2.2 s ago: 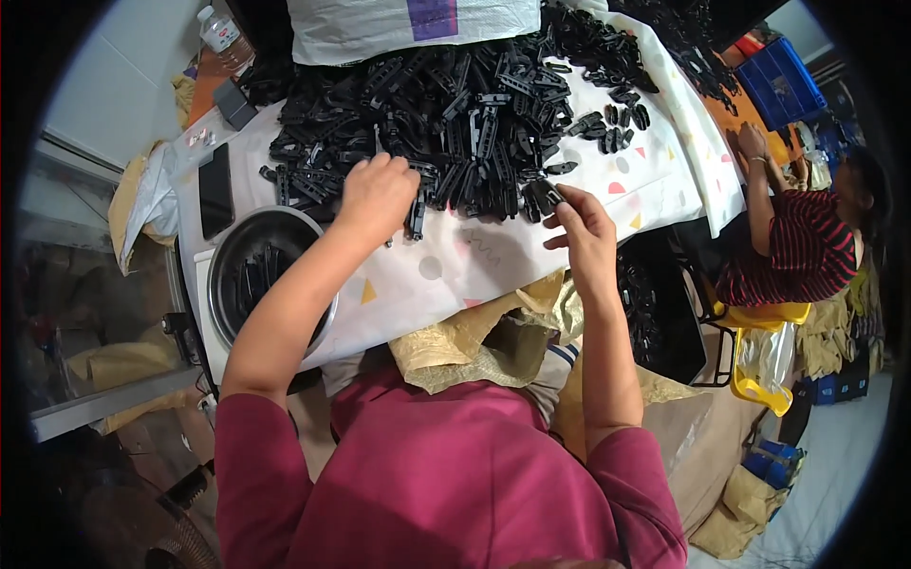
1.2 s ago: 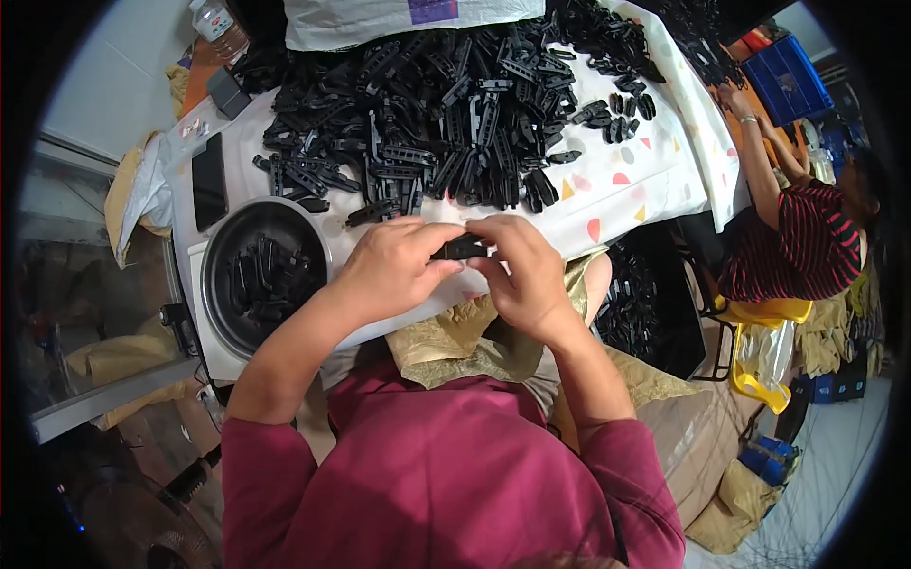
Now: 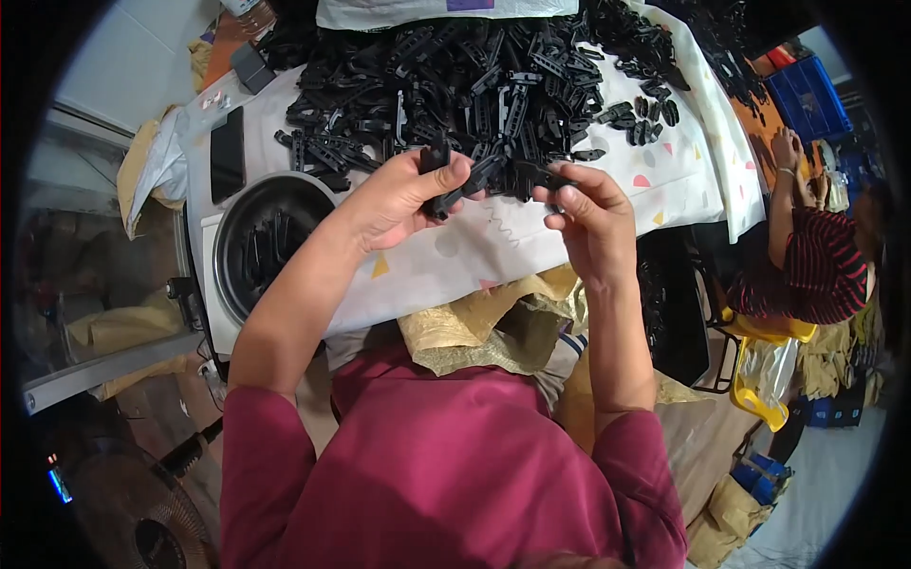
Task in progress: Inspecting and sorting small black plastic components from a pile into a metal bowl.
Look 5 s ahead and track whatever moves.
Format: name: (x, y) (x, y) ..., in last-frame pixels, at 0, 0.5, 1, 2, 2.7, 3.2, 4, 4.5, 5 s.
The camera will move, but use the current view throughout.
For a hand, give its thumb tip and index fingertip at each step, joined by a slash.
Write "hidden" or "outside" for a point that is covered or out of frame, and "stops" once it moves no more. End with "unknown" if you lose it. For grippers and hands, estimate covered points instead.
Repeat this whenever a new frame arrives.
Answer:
long black plastic clip body: (436, 174) (457, 178) (436, 227) (432, 153) (447, 218) hidden hidden hidden hidden
long black plastic clip body: (478, 175) (498, 205) (458, 223) (457, 164) (463, 218) hidden hidden hidden hidden
small black plastic clip lever: (541, 176) (485, 231) hidden hidden hidden hidden hidden hidden hidden
long black plastic clip body: hidden hidden hidden hidden hidden hidden (488, 157) (503, 177) (505, 182)
small black plastic clip lever: hidden hidden hidden hidden hidden (594, 159) (493, 191) (502, 198) (514, 200)
left hand: (466, 159)/(470, 171) (500, 202)/(490, 203) (449, 242)/(449, 201) (465, 194)/(478, 171) (462, 242)/(473, 199) (342, 215)/(341, 190) (454, 172)/(489, 136) (487, 224)/(503, 153) (480, 211)/(507, 156)
right hand: (569, 185)/(563, 166) (513, 234)/(515, 220) (521, 219)/(529, 185) (514, 215)/(510, 192) (482, 237)/(493, 195) (575, 164)/(596, 162) (509, 205)/(518, 179) (513, 213)/(531, 191) (518, 220)/(540, 202)

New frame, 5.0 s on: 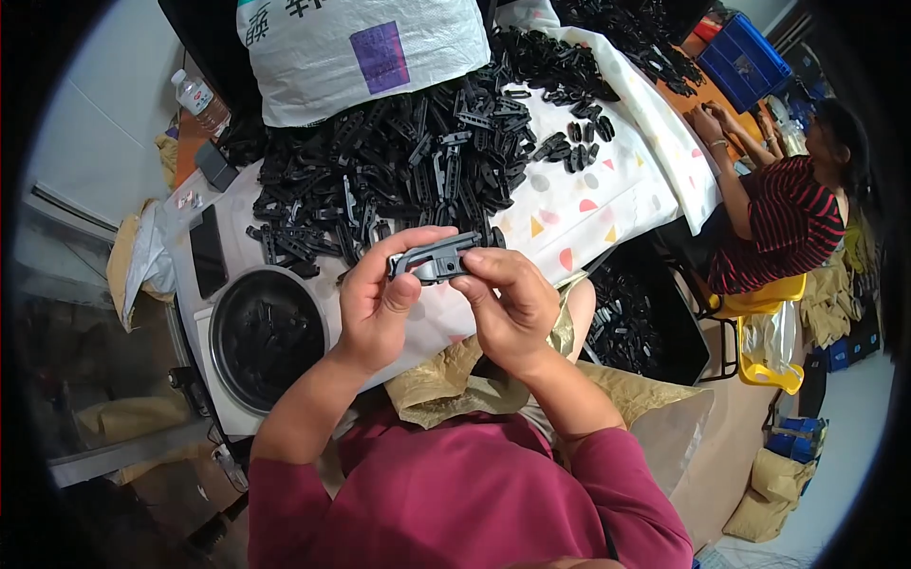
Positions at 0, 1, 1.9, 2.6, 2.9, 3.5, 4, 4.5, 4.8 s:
long black plastic clip body: hidden (364, 270) (432, 252) (446, 263) (431, 274) hidden hidden hidden hidden
small black plastic clip lever: hidden (497, 238) (480, 262) (456, 279) (444, 283) hidden hidden hidden hidden
long black plastic clip body: hidden hidden hidden hidden hidden (387, 245) (386, 256) (420, 205) (452, 221)
small black plastic clip lever: hidden hidden hidden hidden hidden hidden hidden (558, 174) (459, 241)
left hand: (407, 286)/(431, 229) (351, 275)/(347, 258) (422, 236)/(414, 227) (445, 303)/(429, 263) (431, 295)/(421, 257) (375, 258)/(361, 252) (365, 277)/(357, 252) (414, 217)/(404, 216) (452, 242)/(445, 219)
right hand: (458, 280)/(469, 261) (494, 253)/(505, 232) (472, 277)/(468, 247) (468, 293)/(480, 272) (442, 299)/(463, 259) (499, 209)/(502, 192) (493, 212)/(495, 201) (571, 178)/(562, 170) (481, 247)/(481, 219)

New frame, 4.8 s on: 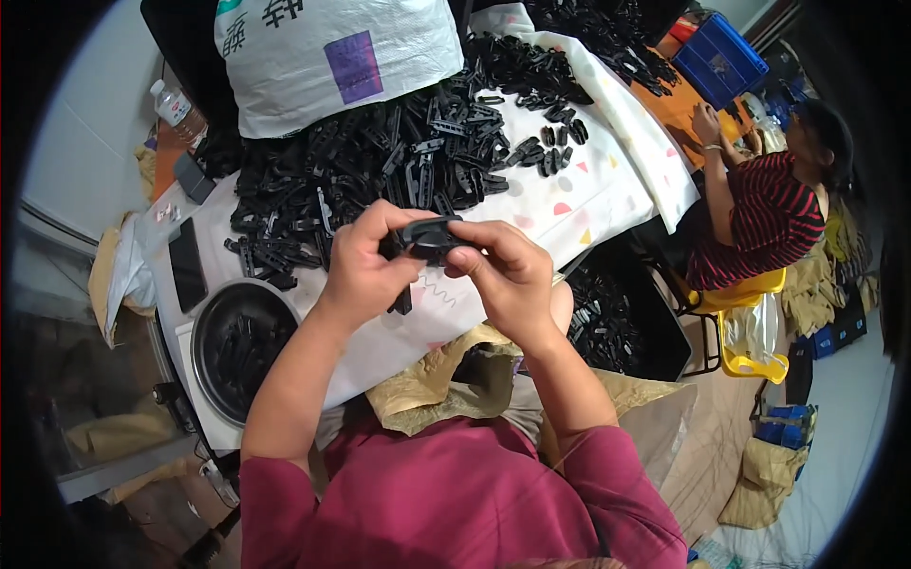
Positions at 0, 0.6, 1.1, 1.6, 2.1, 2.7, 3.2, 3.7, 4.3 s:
long black plastic clip body: (427, 229) (404, 273) hidden hidden hidden hidden hidden hidden hidden
small black plastic clip lever: (434, 249) (416, 285) hidden hidden hidden hidden hidden hidden hidden
long black plastic clip body: hidden hidden (359, 285) (375, 264) (416, 281) hidden hidden hidden hidden
small black plastic clip lever: hidden hidden (491, 188) (471, 232) (423, 296) hidden hidden hidden hidden
long black plastic clip body: hidden hidden hidden hidden hidden hidden (360, 252) (361, 251) (405, 247)
small black plastic clip lever: hidden hidden hidden hidden hidden hidden hidden (449, 223) (412, 263)
left hand: (427, 250)/(419, 227) (409, 306)/(404, 264) (269, 325)/(252, 304) (373, 275)/(373, 267) (417, 322)/(408, 276) (323, 244)/(321, 228) (361, 267)/(346, 253) (353, 230)/(352, 235) (378, 272)/(404, 236)
right hand: (456, 254)/(455, 226) (425, 303)/(435, 260) (488, 195)/(493, 180) (477, 235)/(472, 211) (441, 308)/(446, 273) (488, 232)/(480, 214) (485, 246)/(466, 232) (454, 233)/(451, 209) (424, 272)/(435, 248)

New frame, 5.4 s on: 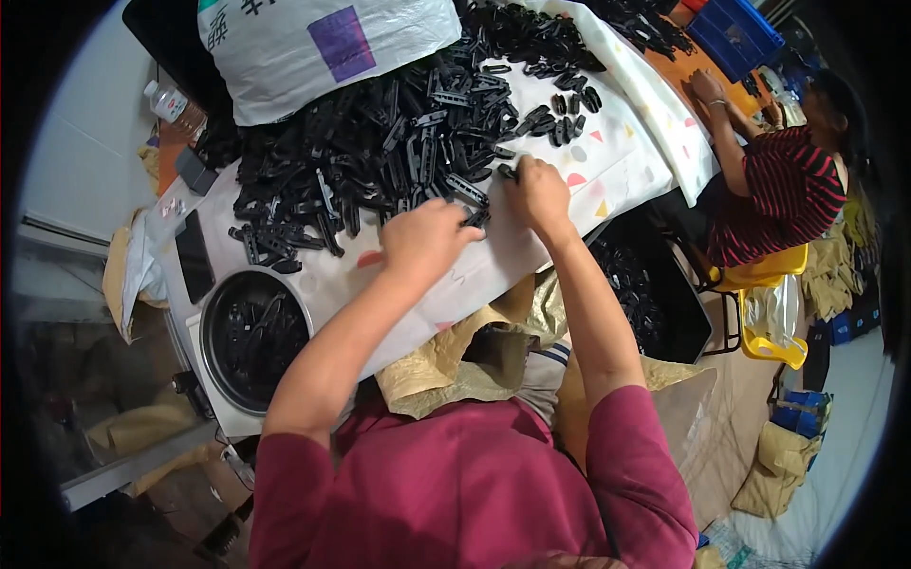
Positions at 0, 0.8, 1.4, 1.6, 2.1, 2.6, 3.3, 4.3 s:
long black plastic clip body: (474, 219) (445, 258) (406, 276) hidden hidden hidden hidden hidden
small black plastic clip lever: (508, 174) (445, 277) (415, 295) hidden hidden hidden hidden hidden
long black plastic clip body: hidden hidden hidden hidden hidden (405, 215) (436, 240) hidden
small black plastic clip lever: hidden hidden hidden hidden hidden (506, 211) (435, 262) hidden
left hand: (476, 230)/(456, 222) (448, 295)/(435, 259) (394, 309)/(397, 259) (281, 317)/(261, 291) (393, 239)/(384, 230) (413, 236)/(405, 224) (425, 248)/(436, 231) (385, 232)/(369, 225)
right hand: (510, 181)/(522, 172) (462, 295)/(464, 264) (430, 306)/(446, 264) (503, 212)/(505, 182) (488, 186)/(491, 175) (504, 200)/(514, 191) (452, 266)/(451, 248) (427, 236)/(430, 222)

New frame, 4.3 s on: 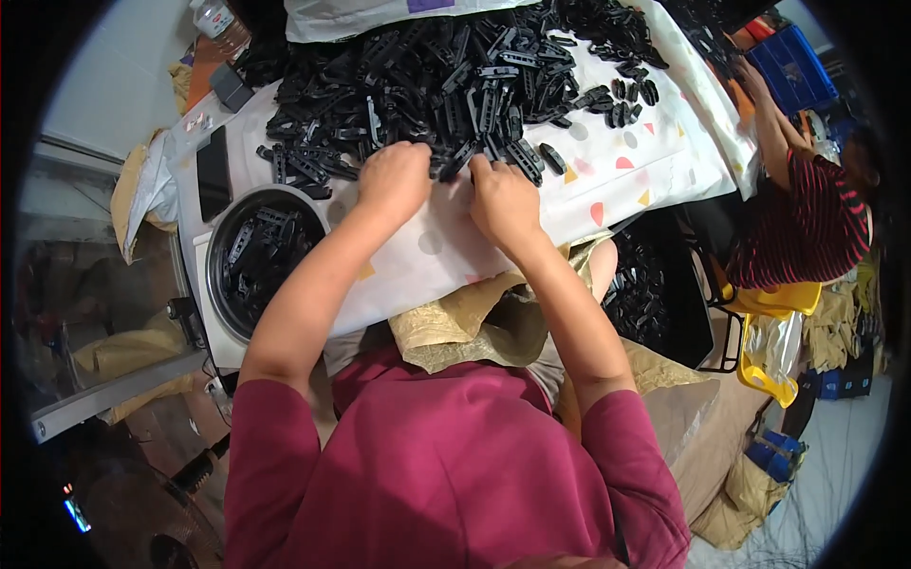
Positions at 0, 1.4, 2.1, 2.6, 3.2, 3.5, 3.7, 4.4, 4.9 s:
long black plastic clip body: hidden (432, 184) (453, 184) (458, 169) (477, 212) (454, 223) (383, 243) hidden hidden
small black plastic clip lever: hidden (506, 209) (509, 195) (513, 198) (497, 219) (483, 220) hidden hidden hidden
long black plastic clip body: hidden hidden hidden hidden hidden hidden hidden (412, 133) (466, 182)
small black plastic clip lever: (552, 158) (552, 158) (552, 158) (552, 158) (552, 158) (552, 158) (552, 158) (552, 158) (467, 214)
left hand: (432, 170)/(416, 159) (443, 214)/(444, 171) (466, 191)/(435, 183) (467, 190)/(461, 176) (486, 244)/(489, 201) (462, 253)/(465, 208) (374, 264)/(367, 216) (424, 163)/(410, 166) (448, 188)/(461, 184)
right hand: (475, 182)/(480, 169) (524, 194)/(538, 174) (505, 202)/(519, 201) (529, 209)/(530, 193) (507, 239)/(506, 224) (481, 239)/(486, 203) (477, 243)/(485, 196) (564, 160)/(569, 150) (490, 214)/(481, 193)

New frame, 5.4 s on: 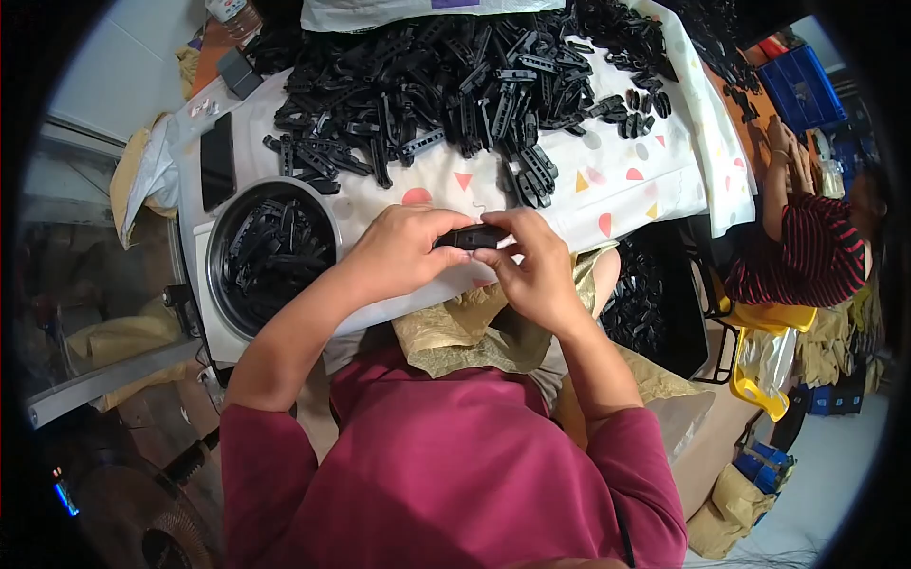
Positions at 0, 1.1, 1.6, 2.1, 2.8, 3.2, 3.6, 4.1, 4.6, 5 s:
long black plastic clip body: (470, 236) (446, 172) (451, 202) (507, 196) (449, 207) (440, 222) (447, 179) (466, 148) (479, 194) (445, 253)
long black plastic clip body: hidden hidden hidden hidden (510, 200) (507, 200) (495, 185) (499, 181) (525, 197) (476, 247)
small black plastic clip lever: hidden hidden hidden (578, 140) (514, 223) (506, 222) (497, 207) (531, 226) (523, 225) (489, 248)
left hand: (461, 259)/(466, 221) (487, 183)/(487, 183) (478, 228)/(468, 201) (493, 193)/(504, 179) (503, 216)/(492, 192) (482, 239)/(475, 211) (468, 151)/(492, 158) (498, 191)/(507, 158) (504, 220)/(515, 184) (457, 274)/(469, 227)
right hand: (484, 249)/(493, 215) (526, 201)/(513, 180) (501, 215)/(508, 180) (573, 148)/(584, 146) (536, 239)/(539, 211) (524, 243)/(527, 221) (522, 214)/(522, 193) (562, 220)/(555, 210) (535, 237)/(548, 219) (487, 263)/(497, 221)

